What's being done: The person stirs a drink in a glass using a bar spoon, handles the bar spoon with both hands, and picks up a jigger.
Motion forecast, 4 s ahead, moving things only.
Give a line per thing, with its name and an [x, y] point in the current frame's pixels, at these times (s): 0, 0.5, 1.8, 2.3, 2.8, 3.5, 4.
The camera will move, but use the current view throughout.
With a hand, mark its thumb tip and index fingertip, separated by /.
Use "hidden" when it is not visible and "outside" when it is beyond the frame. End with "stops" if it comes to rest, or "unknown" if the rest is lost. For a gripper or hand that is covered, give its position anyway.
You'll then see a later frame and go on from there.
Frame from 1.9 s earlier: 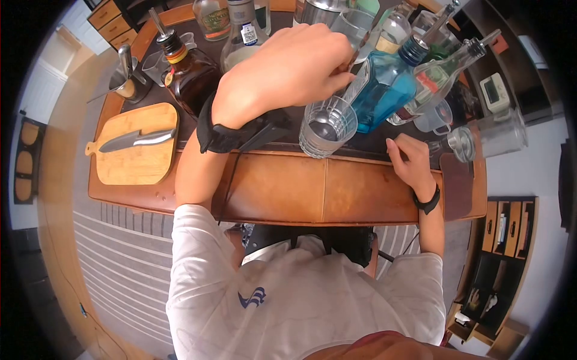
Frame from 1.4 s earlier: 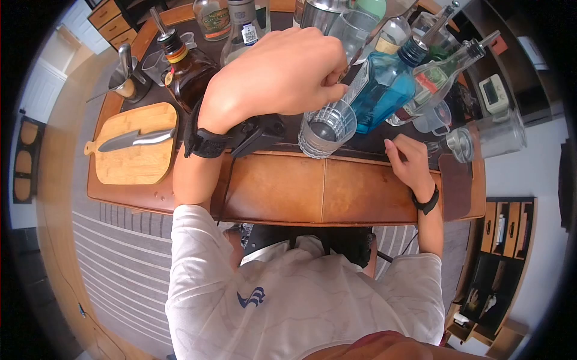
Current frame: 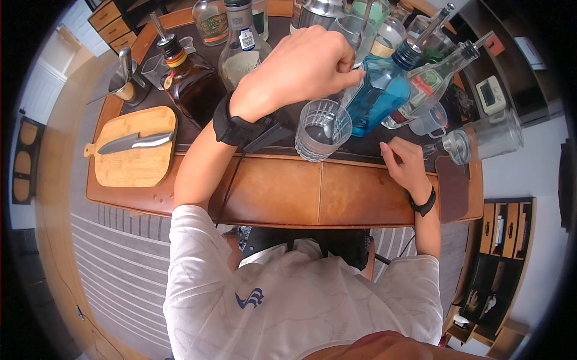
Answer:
metal bar spoon with fork end: [356, 61] [347, 61] [344, 59] [340, 68] [341, 68] [341, 69] [349, 63]
left hand: [359, 74]/[330, 70] [334, 72]/[315, 69] [358, 87]/[329, 89] [359, 86]/[328, 93] [357, 86]/[325, 89] [360, 88]/[328, 93] [361, 91]/[332, 91]

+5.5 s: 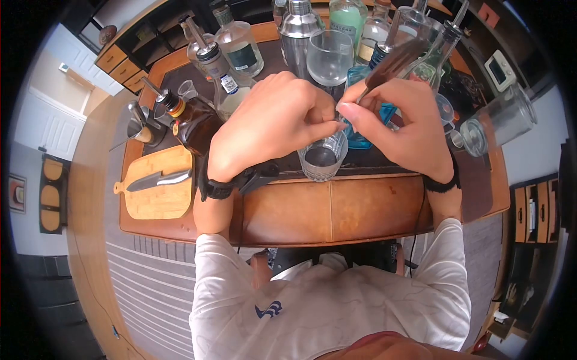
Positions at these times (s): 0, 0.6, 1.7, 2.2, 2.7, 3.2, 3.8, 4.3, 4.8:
metal bar spoon with fork end: [347, 112] [361, 126] [370, 130] [358, 199] [369, 195] stops
steel jigger: [451, 145] [451, 145] [451, 145] [451, 145] [451, 145] [451, 145] [443, 149] [405, 206] [254, 217]
left hand: [327, 124]/[315, 116] [345, 149]/[325, 142] [331, 85]/[314, 112] [341, 96]/[321, 123] [344, 82]/[306, 110] [242, 96]/[234, 107] [196, 125]/[163, 119] [205, 125]/[173, 115] [208, 125]/[172, 113]
right hand: [340, 112]/[346, 103] [357, 107]/[365, 104] [371, 129]/[365, 120] [351, 201]/[346, 186] [437, 143]/[446, 122] [454, 129]/[469, 116] [442, 139]/[453, 126] [404, 207]/[406, 182] [254, 228]/[243, 199]

